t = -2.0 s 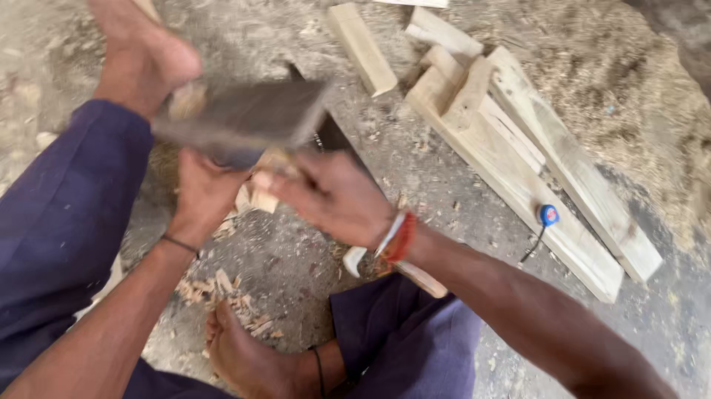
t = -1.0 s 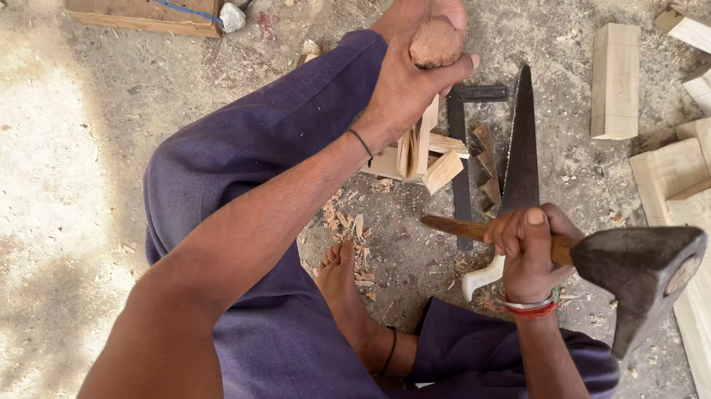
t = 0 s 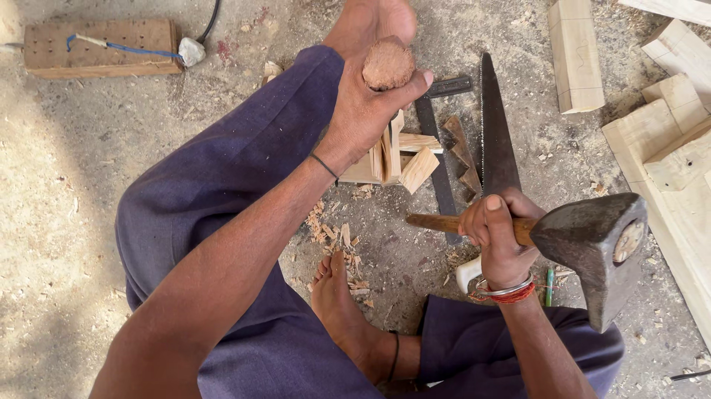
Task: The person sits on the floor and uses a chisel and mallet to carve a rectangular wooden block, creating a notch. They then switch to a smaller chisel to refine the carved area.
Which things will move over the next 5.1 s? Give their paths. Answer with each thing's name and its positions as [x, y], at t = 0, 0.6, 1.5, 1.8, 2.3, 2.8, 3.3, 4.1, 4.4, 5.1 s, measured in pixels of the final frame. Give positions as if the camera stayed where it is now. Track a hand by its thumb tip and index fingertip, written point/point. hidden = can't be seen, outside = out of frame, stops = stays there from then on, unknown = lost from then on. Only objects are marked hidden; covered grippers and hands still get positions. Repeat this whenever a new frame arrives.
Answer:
adze-style hammer with wooden handle: [528, 232] [575, 178] [519, 84] [563, 125] [550, 204] [542, 255] [524, 222] [580, 160] [489, 133] [589, 232]
chisel with round wooden handle: [388, 72] [427, 59] [437, 70] [446, 70] [436, 107] [407, 29] [397, 74] [420, 96] [424, 98] [442, 95]
left hand: [427, 78]/[414, 68] [457, 80]/[450, 62] [464, 86]/[457, 71] [469, 90]/[456, 70] [465, 122]/[452, 109] [444, 48]/[427, 34] [435, 83]/[419, 92] [453, 117]/[441, 106] [451, 123]/[430, 120] [463, 119]/[451, 108]
right hand: [495, 196]/[494, 225] [542, 147]/[544, 166] [504, 94]/[516, 133] [614, 53]/[579, 112] [504, 176]/[506, 212] [502, 217]/[505, 247] [486, 189]/[493, 218] [548, 134]/[529, 150] [476, 137]/[488, 156] [566, 120]/[555, 155]

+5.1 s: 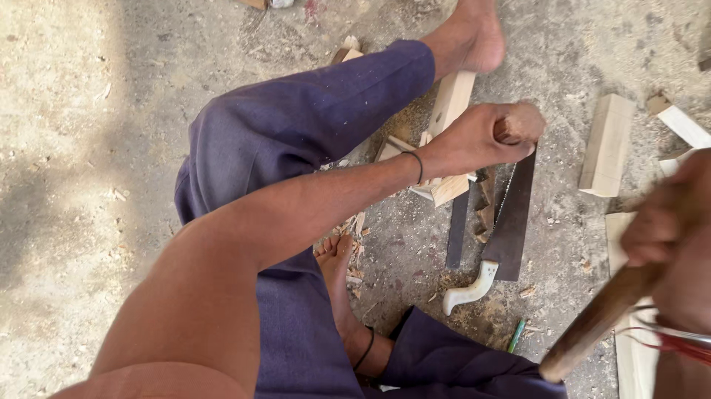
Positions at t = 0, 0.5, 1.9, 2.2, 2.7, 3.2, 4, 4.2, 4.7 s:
adze-style hammer with wooden handle: [633, 286] [559, 215] [598, 241] [536, 193] [614, 239] [563, 189] [613, 237] [494, 194] [392, 273]
chisel with round wooden handle: [512, 127] [469, 215] [500, 132] [490, 139] [495, 125] [490, 130] [487, 144] [460, 144] [450, 124]
left hand: [525, 156]/[513, 142] [497, 228]/[511, 205] [526, 161]/[517, 147] [513, 171]/[517, 153] [510, 143]/[503, 120] [508, 162]/[506, 141] [505, 169]/[501, 142] [476, 166]/[466, 158] [483, 120]/[477, 121]
right hand: [653, 184]/[622, 212] [539, 202]/[530, 225] [583, 207]/[567, 238] [537, 187]/[536, 206] [656, 211]/[599, 228] [544, 182]/[536, 210] [658, 189]/[647, 183] [500, 207]/[495, 214] [403, 264]/[403, 276]

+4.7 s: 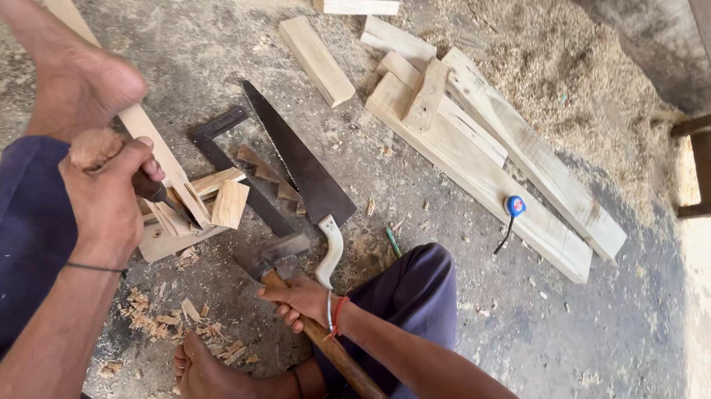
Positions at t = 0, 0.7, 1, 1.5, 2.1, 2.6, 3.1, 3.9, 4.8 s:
adze-style hammer with wooden handle: [283, 294] [290, 306] [290, 299] stops
chisel with round wooden handle: [136, 177] [198, 226] [271, 193] [265, 254] [279, 250] [283, 252] [283, 253] [277, 249] [276, 246]
long pale wooden beam with notched end: [136, 122] [136, 122] [136, 122] [136, 122] [136, 122] [101, 112] [100, 113] [59, 85] [111, 114]
left hand: [162, 147]/[155, 153] [192, 179]/[181, 175] [221, 189]/[164, 164] [214, 204]/[162, 158] [164, 232]/[148, 212] [231, 185]/[150, 164] [172, 164]/[118, 142] [191, 176]/[115, 149] [182, 164]/[111, 141]
right hand: [262, 293]/[275, 298] [209, 266]/[204, 255] [266, 218]/[259, 231] [263, 266]/[253, 281] [278, 254]/[267, 267] [283, 255]/[271, 266] [279, 257]/[267, 268] [273, 253]/[261, 267] [278, 245]/[264, 262]

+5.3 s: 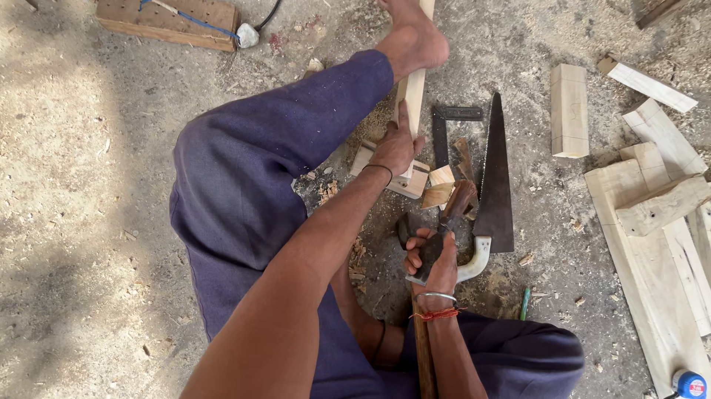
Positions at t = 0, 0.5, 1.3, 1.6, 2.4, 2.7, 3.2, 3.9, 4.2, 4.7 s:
adze-style hammer with wooden handle: [418, 290] [418, 290] [417, 278] [417, 278] [559, 128] [560, 110] [503, 131] [538, 211] stops
chisel with round wooden handle: [442, 231] [464, 190] [478, 80] [472, 83] [478, 77] [467, 81] [445, 116] [479, 87] [480, 91] [480, 102]
left hand: [427, 134]/[399, 89] [469, 130]/[452, 127] [500, 98]/[491, 68] [498, 106]/[492, 71] [499, 88]/[492, 71] [493, 96]/[490, 78] [467, 130]/[462, 120] [507, 102]/[497, 87] [505, 107]/[499, 91] [503, 120]/[498, 105]
right hand: [452, 235]/[423, 234] [448, 193]/[439, 202] [411, 256]/[407, 269] [409, 254]/[405, 269] [595, 96]/[581, 113] [533, 88]/[537, 114] [480, 123]/[484, 139] [520, 185]/[519, 201] stops

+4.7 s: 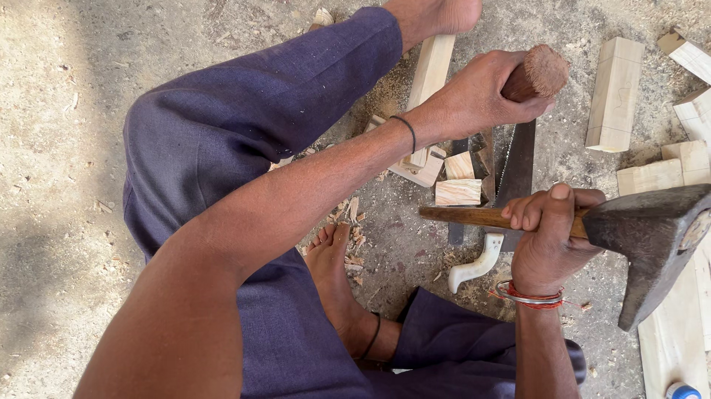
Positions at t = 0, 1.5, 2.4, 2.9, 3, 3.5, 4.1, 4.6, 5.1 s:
adze-style hammer with wooden handle: [578, 224] [563, 243] [560, 241] [621, 195] [609, 183] [626, 143] [561, 245] stops
chisel with round wooden handle: [521, 84] [518, 66] [522, 50] [525, 55] [523, 56] [517, 65] [472, 54] [507, 71] [515, 81]
left hand: [547, 111]/[542, 89] [553, 93]/[545, 57] [567, 74]/[563, 33] [563, 77]/[565, 43] [558, 78]/[557, 44] [550, 86]/[543, 60] [506, 94]/[494, 88] [535, 100]/[523, 67] [544, 111]/[535, 67]
right hand: [559, 190]/[555, 208] [546, 204]/[540, 230] [544, 202]/[535, 228] [625, 124]/[626, 166] [593, 105]/[601, 146] [612, 72]/[613, 120] [542, 198]/[532, 227] [543, 206]/[533, 239] [542, 203]/[531, 236]

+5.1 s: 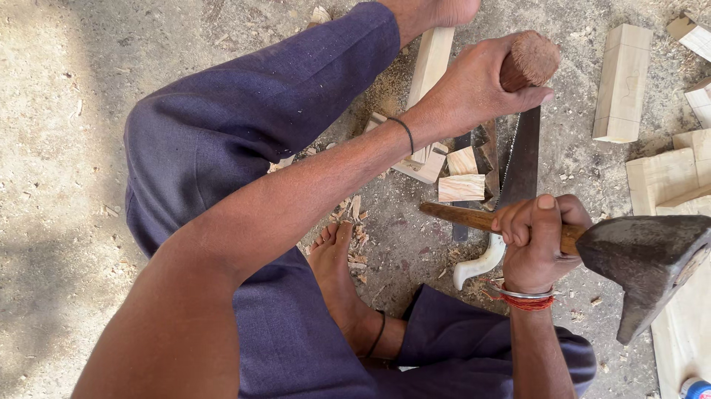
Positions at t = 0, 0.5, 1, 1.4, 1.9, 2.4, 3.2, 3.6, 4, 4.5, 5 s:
adze-style hammer with wooden handle: [569, 238] [567, 240] [563, 240] [650, 170] [455, 122] [466, 109] [630, 180] [642, 156] [543, 231] [547, 219] [548, 216]
chisel with round wooden handle: [518, 72] [513, 61] [515, 78] [473, 82] hidden hidden [469, 82] [466, 118] [502, 69] [508, 76] [513, 97]
left hand: [549, 102]/[539, 56] [543, 88]/[532, 53] [543, 102]/[534, 55] [512, 100]/[476, 99] [464, 75]/[471, 68] [456, 73]/[440, 74] [503, 103]/[490, 84] [491, 153]/[493, 129] [534, 98]/[505, 93] [539, 106]/[526, 78] [537, 120]/[529, 91]
right hand: [548, 196]/[537, 230] [547, 196]/[537, 232] [541, 197]/[533, 225] [629, 160]/[589, 177] [435, 129]/[457, 135] [447, 123]/[469, 105] outside/[632, 93] [627, 118]/[609, 156] [522, 191]/[520, 213] [527, 181]/[527, 205] [529, 174]/[525, 199]

